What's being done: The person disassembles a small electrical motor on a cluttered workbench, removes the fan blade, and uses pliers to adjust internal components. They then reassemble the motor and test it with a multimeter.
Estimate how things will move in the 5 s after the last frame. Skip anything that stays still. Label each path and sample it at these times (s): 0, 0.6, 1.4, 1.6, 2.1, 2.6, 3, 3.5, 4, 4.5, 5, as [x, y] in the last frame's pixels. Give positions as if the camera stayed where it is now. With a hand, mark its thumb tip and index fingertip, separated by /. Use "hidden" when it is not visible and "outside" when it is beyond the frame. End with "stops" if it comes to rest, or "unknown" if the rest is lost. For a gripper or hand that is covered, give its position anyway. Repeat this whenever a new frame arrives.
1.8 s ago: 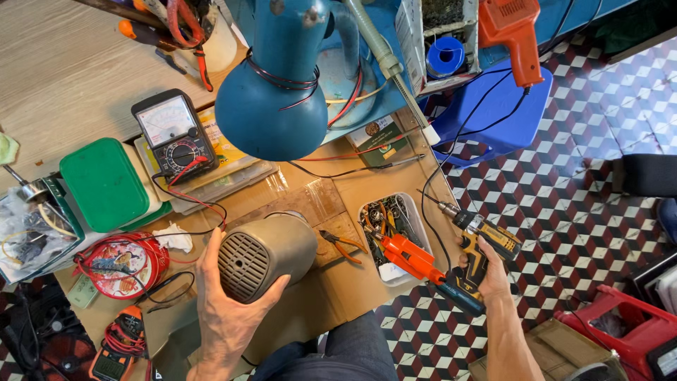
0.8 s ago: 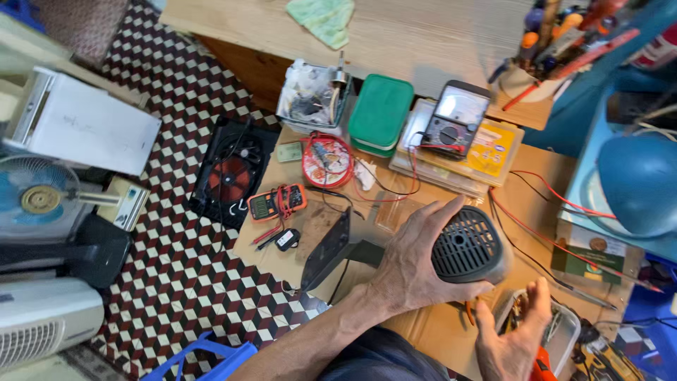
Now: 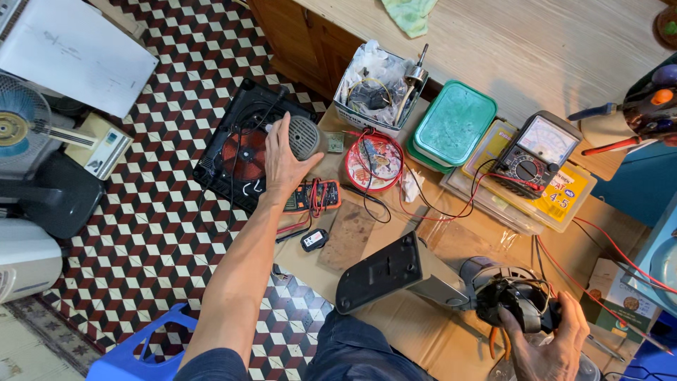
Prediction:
gray vented motor cover: [303, 139] [314, 171] [319, 160] stops
fan motor on gray stand: [465, 291] [452, 284] [495, 289] [497, 284] [517, 293] [511, 290] [514, 290] [515, 288] [529, 292] stops
small black capacitor: hidden hidden [548, 277] [548, 277] [548, 277] [548, 277] [548, 277] [548, 277] [548, 277] [553, 282] [564, 282]
left hand: [319, 156]/[283, 113] [310, 193]/[304, 146] [449, 285]/[424, 215] [448, 271]/[429, 214] [458, 270]/[440, 217] [447, 270]/[425, 223] [451, 271]/[430, 223] [450, 270]/[428, 223] [456, 273]/[435, 222] stops
right hand: [503, 314]/[564, 294] [494, 305]/[553, 279] [514, 303]/[605, 286] [586, 326]/[653, 316] [598, 345]/[640, 332] [605, 335]/[645, 315] [606, 323]/[626, 294] [606, 322]/[623, 292] [624, 326]/[638, 302] [595, 319]/[621, 305] [609, 319]/[625, 303]

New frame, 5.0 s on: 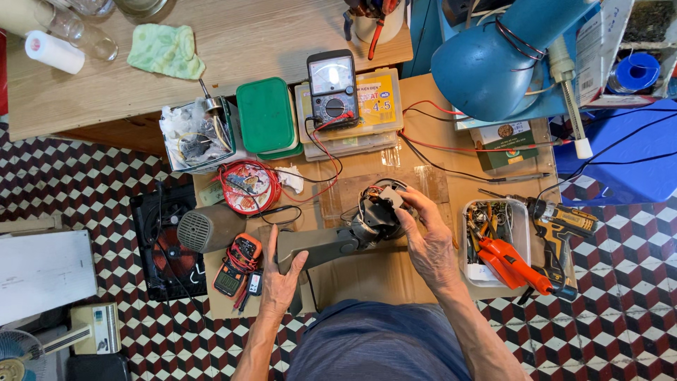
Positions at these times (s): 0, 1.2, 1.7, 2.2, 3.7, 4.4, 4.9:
small black capacitor: [390, 198] [416, 188] [427, 187] stops
left hand: [305, 255]/[274, 226] [308, 252]/[273, 221] [315, 248]/[277, 214] stops
right hand: [399, 215]/[404, 193] [435, 193]/[425, 191] [447, 191]/[436, 189] [446, 185]/[428, 182] stops

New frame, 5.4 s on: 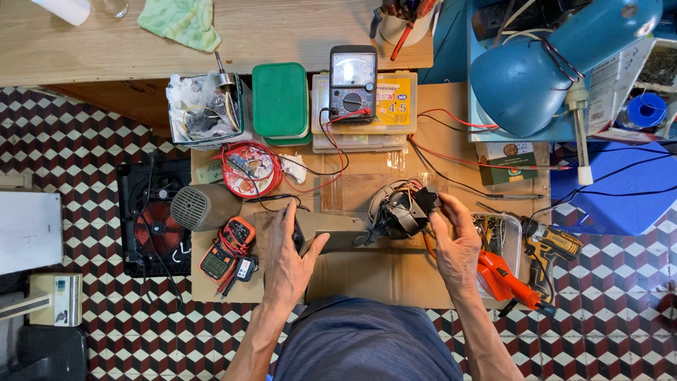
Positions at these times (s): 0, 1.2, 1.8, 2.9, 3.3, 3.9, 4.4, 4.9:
fan motor on gray stand: [365, 226] [352, 245] [356, 256] [427, 304] [408, 289] [413, 239] stops
round metal cup of parts: hidden [367, 215] [367, 215] [383, 216] [336, 227] [336, 219] stops
small black capacitor: [425, 200] [408, 162] stops
left hand: [326, 238]/[290, 201] [328, 295]/[289, 252] [337, 315]/[290, 272] [367, 213]/[363, 194] [321, 220]/[303, 200] [372, 199]/[380, 189] [365, 201]/[363, 198] [386, 212]/[374, 195]
right hand: [434, 216]/[442, 196] [402, 225]/[405, 230] [364, 249]/[359, 253] [423, 323]/[396, 329] [413, 315]/[386, 324] [429, 261]/[404, 269] [419, 273]/[404, 250] [414, 272]/[402, 252]

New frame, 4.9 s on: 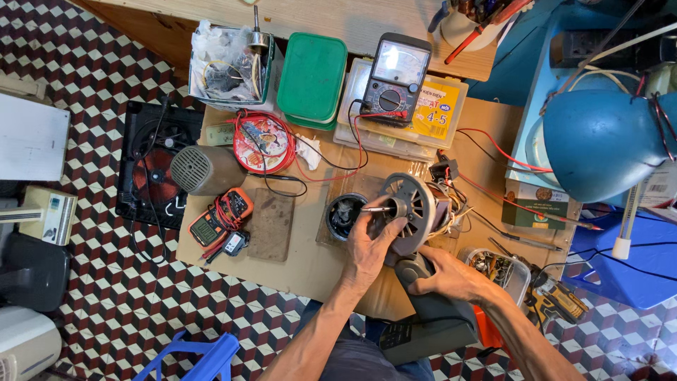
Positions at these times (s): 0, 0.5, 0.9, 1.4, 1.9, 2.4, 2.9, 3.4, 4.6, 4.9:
fan motor on gray stand: [416, 254] [409, 260] [408, 261] [407, 262] [404, 259] [413, 253] [418, 249] [411, 244] [359, 238] [354, 238]
left hand: [400, 223]/[391, 199] [394, 226]/[387, 205] [398, 230]/[391, 205] [395, 230]/[387, 205] [359, 211]/[365, 207] [390, 202]/[388, 204] [389, 199]/[386, 202] [389, 198]/[387, 200] [287, 240]/[297, 237] [299, 251]/[307, 248]
right hand: [413, 289]/[404, 263] [407, 293]/[401, 267] [408, 293]/[401, 271] [405, 296]/[402, 272] [400, 291]/[399, 270] [408, 280]/[401, 261] [408, 248]/[437, 213] [393, 230]/[422, 183] [374, 269]/[376, 252] [381, 267]/[375, 244]

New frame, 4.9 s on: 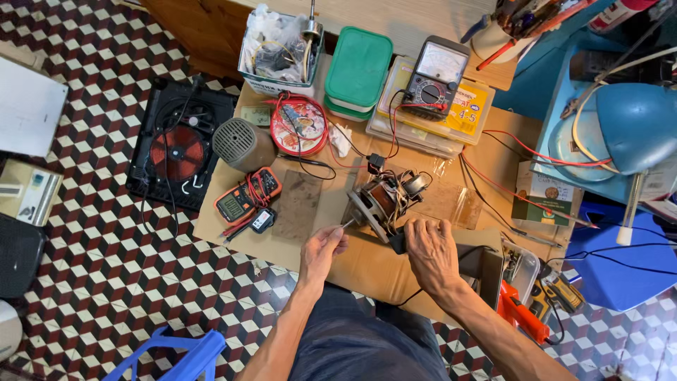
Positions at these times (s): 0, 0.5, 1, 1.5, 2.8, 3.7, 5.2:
fan motor on gray stand: [394, 220] [398, 223] [405, 235] [409, 233] [412, 230] stops
left hand: [338, 231]/[343, 230] [345, 234]/[346, 234] [355, 237]/[351, 235] [359, 236]/[354, 232] [357, 232]/[357, 233] [356, 231]/[358, 226] [358, 232]/[360, 227]
right hand: [419, 248]/[415, 225] [412, 253]/[413, 223] [398, 223]/[376, 192] [401, 228]/[376, 193] [404, 227]/[377, 188] [401, 220]/[377, 185] [395, 219]/[376, 187]

